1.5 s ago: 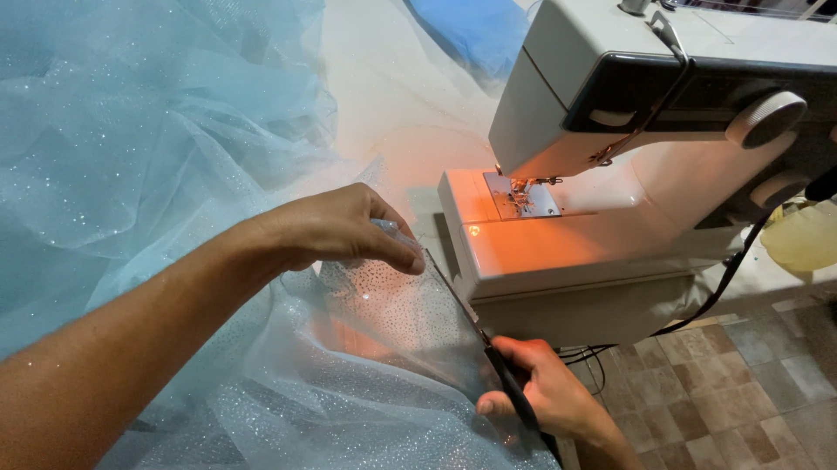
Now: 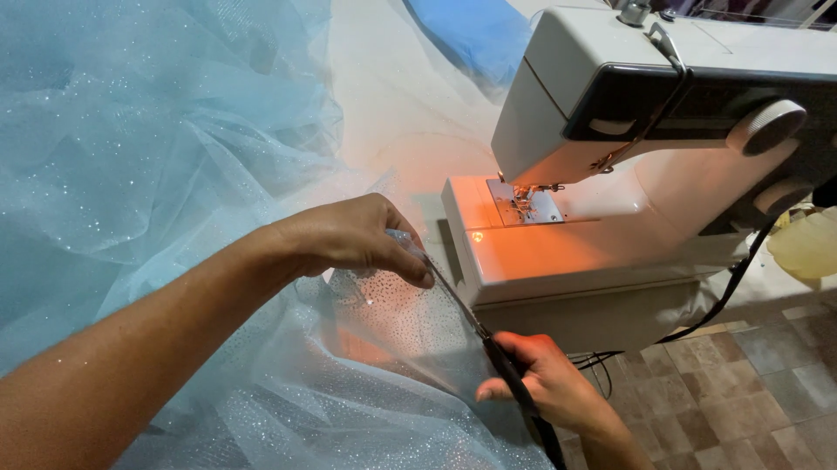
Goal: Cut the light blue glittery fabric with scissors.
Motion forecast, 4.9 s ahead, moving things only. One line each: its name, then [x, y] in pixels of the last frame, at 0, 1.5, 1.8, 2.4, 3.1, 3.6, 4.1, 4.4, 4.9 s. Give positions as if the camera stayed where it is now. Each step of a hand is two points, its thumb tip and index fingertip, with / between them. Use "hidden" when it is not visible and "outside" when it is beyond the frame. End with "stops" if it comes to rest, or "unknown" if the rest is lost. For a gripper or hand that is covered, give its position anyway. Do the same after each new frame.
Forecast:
black-handled scissors: [488, 341] [476, 327] [476, 330] [482, 357] [519, 370] [508, 358] [496, 343] [495, 340] [490, 330]
light blue glittery tulle fabric: [212, 235] [194, 235] [196, 235] [188, 241] [211, 225] [218, 221] [214, 222] stops
left hand: [430, 283]/[425, 279] [413, 264]/[411, 257] [413, 267]/[409, 261] [356, 262]/[349, 228] [453, 217]/[410, 245] [446, 265]/[438, 265] [443, 262]/[441, 261] [443, 264]/[440, 261] [443, 269]/[435, 267]
right hand: [471, 393]/[515, 374] [460, 376]/[497, 363] [459, 373]/[493, 366] [484, 410]/[514, 404] [505, 411]/[527, 418] [495, 416]/[525, 400] [477, 399]/[496, 381] [475, 395]/[499, 381] [471, 389]/[501, 369]

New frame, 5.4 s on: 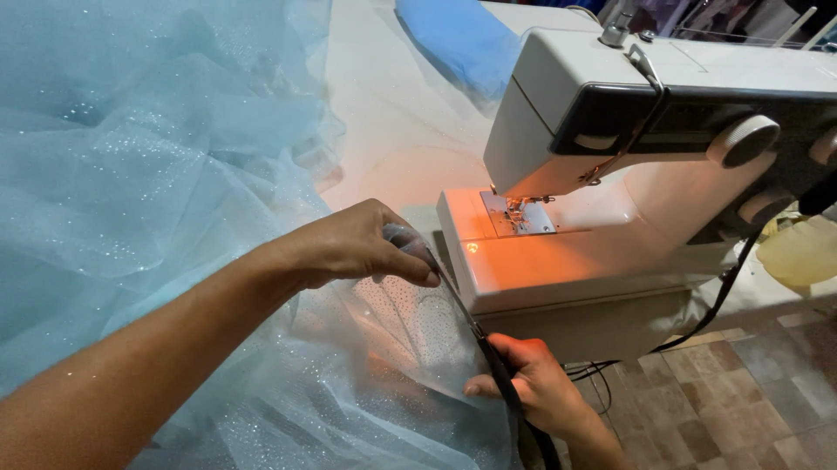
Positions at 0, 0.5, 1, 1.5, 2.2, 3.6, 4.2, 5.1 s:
black-handled scissors: [480, 337] [495, 353] [504, 361] [500, 351] [492, 329] [491, 314] stops
left hand: [434, 286]/[386, 263] [389, 281]/[398, 267] [424, 240]/[377, 215] [431, 227]/[423, 230] [439, 232]/[426, 232] [440, 241]/[432, 243] [433, 244]/[419, 238] [437, 255]/[436, 248]
right hand: [462, 388]/[500, 378] [472, 388]/[496, 392] [482, 400]/[516, 406] [481, 408]/[500, 392] [471, 388]/[497, 368] [467, 369]/[473, 343] [465, 362]/[492, 344] [465, 360]/[487, 347]

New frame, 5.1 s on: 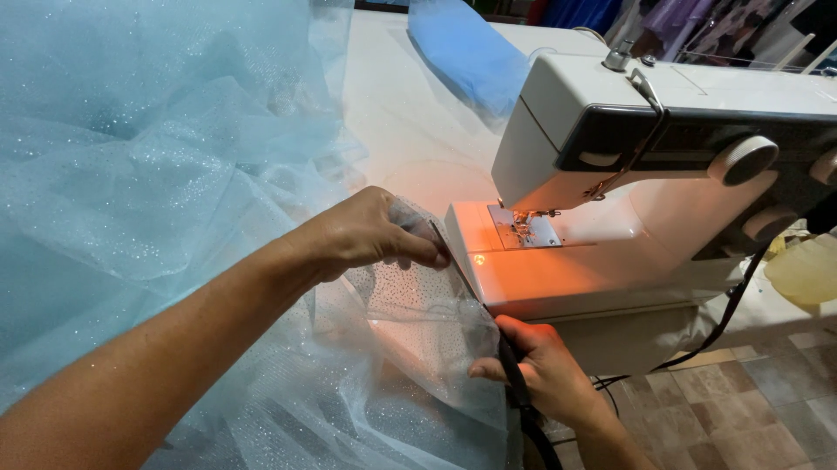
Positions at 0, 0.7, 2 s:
black-handled scissors: [494, 324] [497, 337] [462, 253]
light blue glittery tulle fabric: [222, 252] [219, 250] [181, 269]
left hand: [442, 265]/[441, 259] [418, 226]/[418, 227] [387, 190]/[388, 199]
right hand: [469, 370]/[490, 357] [476, 382]/[474, 355] [452, 314]/[482, 301]

